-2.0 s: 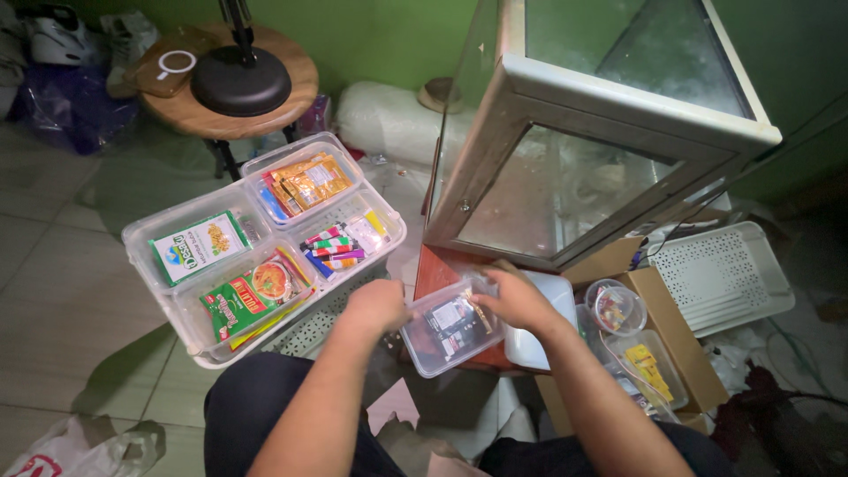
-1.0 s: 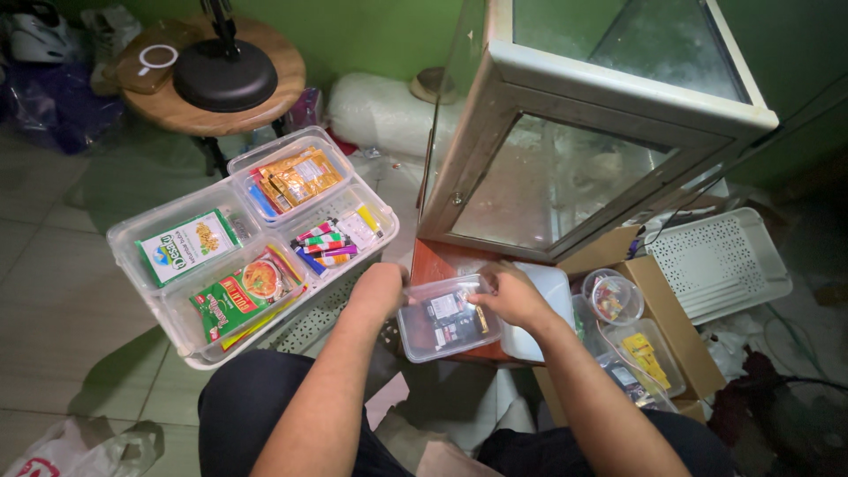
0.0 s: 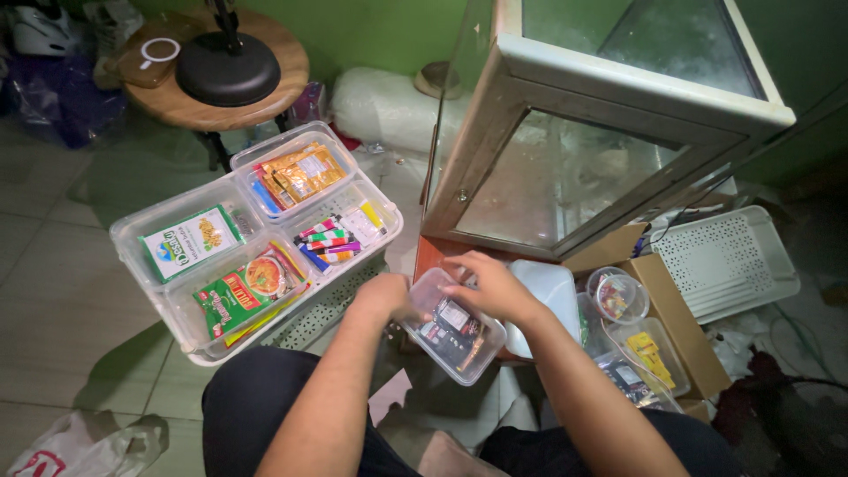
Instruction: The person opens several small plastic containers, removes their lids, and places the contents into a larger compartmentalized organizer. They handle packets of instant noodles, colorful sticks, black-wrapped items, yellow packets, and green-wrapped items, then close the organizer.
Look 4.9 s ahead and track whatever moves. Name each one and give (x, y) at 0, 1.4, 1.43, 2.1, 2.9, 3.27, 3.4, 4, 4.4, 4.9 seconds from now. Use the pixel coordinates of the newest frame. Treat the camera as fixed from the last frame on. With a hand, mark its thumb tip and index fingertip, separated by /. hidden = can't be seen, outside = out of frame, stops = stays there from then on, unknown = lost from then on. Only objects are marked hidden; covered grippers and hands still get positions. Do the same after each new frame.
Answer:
clear plastic container with black packets: (454, 329) (454, 335) (454, 336) (454, 342) (454, 337) (451, 333) (450, 331) (448, 307) (448, 300) (448, 300)
clear plastic lid: (454, 326) (454, 331) (454, 332) (454, 341) (454, 336) (451, 330) (450, 326) (516, 331) (560, 316) (558, 312)
left hand: (424, 326)/(403, 304) (438, 278)/(426, 277) (436, 276)/(425, 277) (426, 290)/(424, 291) (422, 285)/(425, 275) (422, 281)/(422, 271) (423, 277)/(423, 270) (400, 267)/(405, 258) stops
right hand: (449, 295)/(448, 264) (455, 293)/(462, 271) (454, 294)/(460, 271) (443, 304)/(440, 282) (441, 302)/(435, 282) (442, 299)/(432, 279) (444, 299)/(434, 280) (547, 330)/(545, 323) (602, 342)/(610, 335) (597, 345)/(597, 345)

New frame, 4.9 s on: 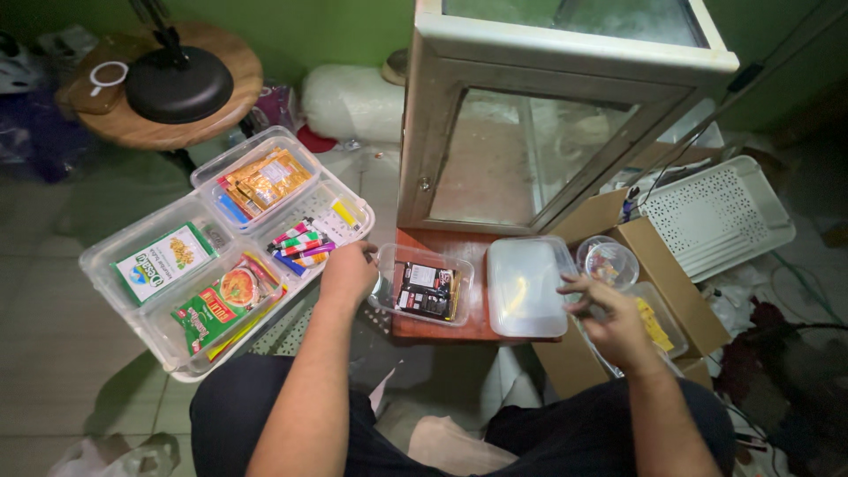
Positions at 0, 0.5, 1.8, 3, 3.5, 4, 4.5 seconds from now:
clear plastic container with black packets: (424, 286) (423, 286) (429, 280) (249, 169) (254, 170) stops
left hand: (376, 261)/(374, 250) (377, 261)/(374, 253) (377, 277)/(375, 259) (206, 193)/(191, 187) (215, 199)/(185, 185) (295, 192)/(291, 176) (450, 292)/(454, 273)
right hand: (573, 313)/(572, 313) (571, 331)/(558, 325) (481, 291)/(494, 262) (450, 340)/(436, 329) (449, 343)/(435, 331) (501, 314)/(491, 293) (635, 255)/(639, 242)

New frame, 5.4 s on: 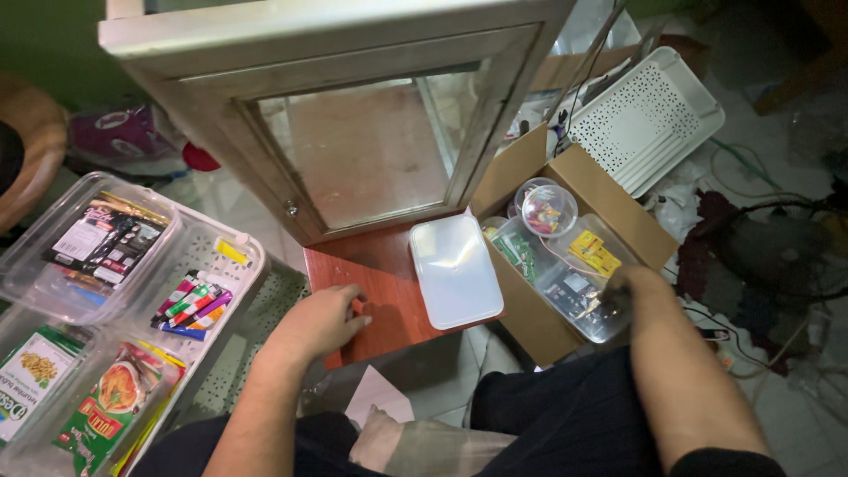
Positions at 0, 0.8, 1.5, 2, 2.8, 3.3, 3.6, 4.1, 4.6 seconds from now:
clear plastic container with black packets: (586, 299) (594, 289) (505, 287) (379, 306) (364, 303) (359, 323) (357, 325) (355, 331) (355, 336)
clear plastic lid: (587, 298) (595, 288) (507, 285) (379, 302) (364, 300) (359, 320) (357, 321) (355, 328) (355, 332)
left hand: (365, 320)/(359, 299) (349, 334)/(345, 304) (364, 311)/(367, 294) (337, 287)/(344, 269) (329, 297)/(325, 294) (347, 326)/(343, 308) (345, 335)/(340, 342) (313, 285)/(313, 280) (331, 300)/(323, 287)
right hand: (606, 297)/(616, 291) (627, 270)/(639, 264) (548, 256)/(553, 252) (410, 267)/(415, 264) (408, 273)/(401, 250) (375, 289)/(376, 253) (368, 299)/(361, 258) (355, 308)/(346, 265) (353, 313)/(339, 270)

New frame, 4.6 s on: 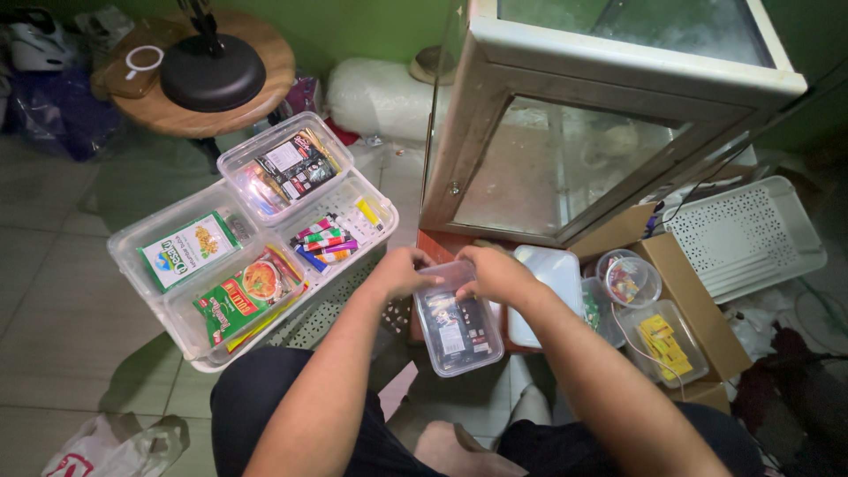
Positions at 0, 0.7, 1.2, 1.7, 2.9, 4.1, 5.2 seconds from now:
left hand: (438, 284)/(431, 272) (444, 298)/(427, 276) (459, 291)/(454, 280) (458, 290)/(453, 281) (424, 316)/(401, 319) (444, 283)/(435, 272) (440, 274)/(437, 273)
right hand: (463, 300)/(461, 260) (472, 307)/(465, 247) (468, 293)/(454, 247) (466, 294)/(458, 252) (477, 290)/(478, 262) (460, 280)/(467, 265) (454, 286)/(455, 270)

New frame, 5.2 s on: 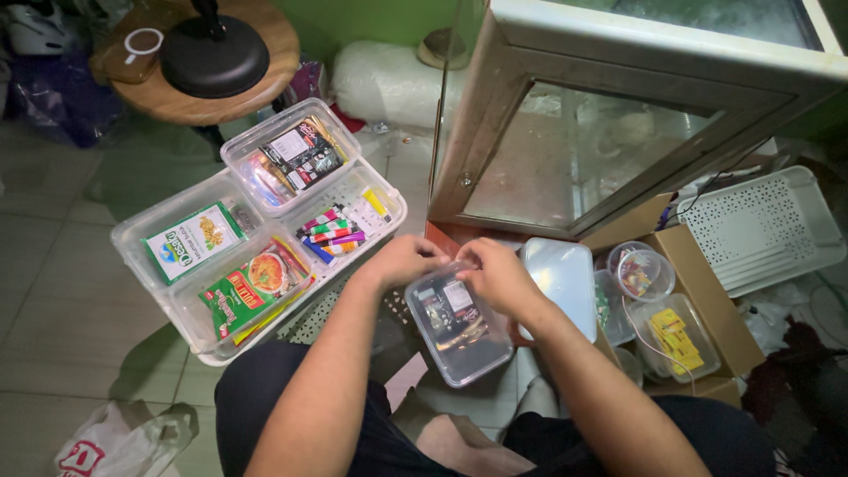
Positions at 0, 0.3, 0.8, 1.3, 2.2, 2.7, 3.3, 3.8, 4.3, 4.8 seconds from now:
clear plastic container with black packets: (458, 325) (460, 328) (462, 330) (456, 319) (452, 300) (468, 307) (468, 307) (468, 307) (476, 302) (465, 301)
clear plastic lid: (458, 323) (461, 327) (462, 328) (458, 315) (553, 294) (555, 279) (541, 269) (555, 280) (568, 292) (561, 292)
left hand: (445, 265)/(442, 264) (441, 270)/(439, 274) (433, 273)/(435, 268) (432, 263)/(427, 255) (421, 252)/(420, 245) (480, 246)/(494, 264) (500, 284)/(499, 264) (500, 289)/(505, 274) (457, 256)/(455, 240) (431, 262)/(424, 236)
right hand: (460, 278)/(461, 261) (452, 283)/(453, 266) (448, 283)/(449, 266) (449, 281)/(447, 270) (600, 302)/(604, 294) (589, 322)/(593, 320) (591, 289)/(587, 278) (595, 297)/(603, 283) (604, 305)/(620, 299) (593, 303)/(611, 299)

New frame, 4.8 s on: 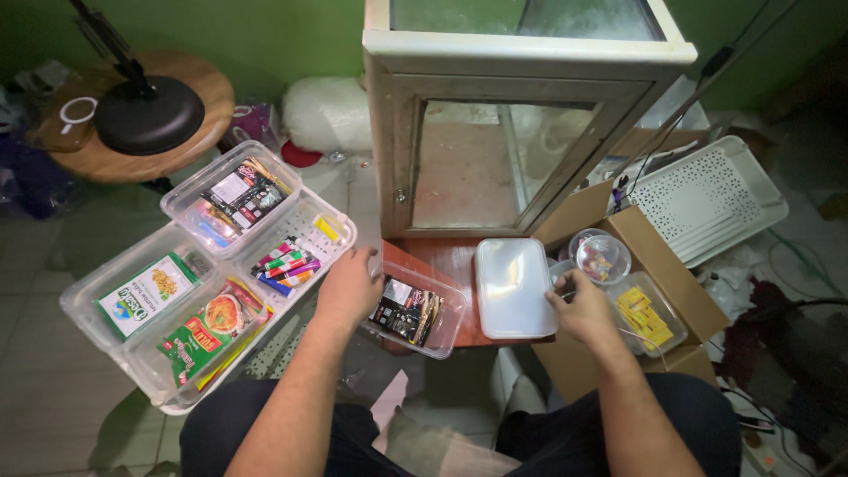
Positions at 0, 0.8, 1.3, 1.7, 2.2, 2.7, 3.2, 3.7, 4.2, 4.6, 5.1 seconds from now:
clear plastic container with black packets: (413, 310) (408, 308) (368, 268) (302, 258) (287, 246) (282, 250) (287, 252) (295, 248) stops
left hand: (381, 277)/(373, 254) (367, 289)/(361, 261) (310, 264)/(301, 249) (255, 274)/(250, 260) (236, 275)/(233, 268) (263, 284)/(255, 286) (268, 285)/(260, 289) (310, 272)/(304, 267) (388, 268)/(382, 260) (420, 262)/(413, 255) (429, 262)/(419, 250)
right hand: (546, 294)/(562, 288) (467, 319)/(467, 308) (423, 322)/(425, 256) (369, 275)/(367, 263) (359, 242)/(347, 237) (345, 238)/(333, 229) (363, 252)/(335, 242) (392, 277)/(372, 265) (536, 241)/(533, 229) (659, 223)/(669, 209) (626, 303)/(630, 275)

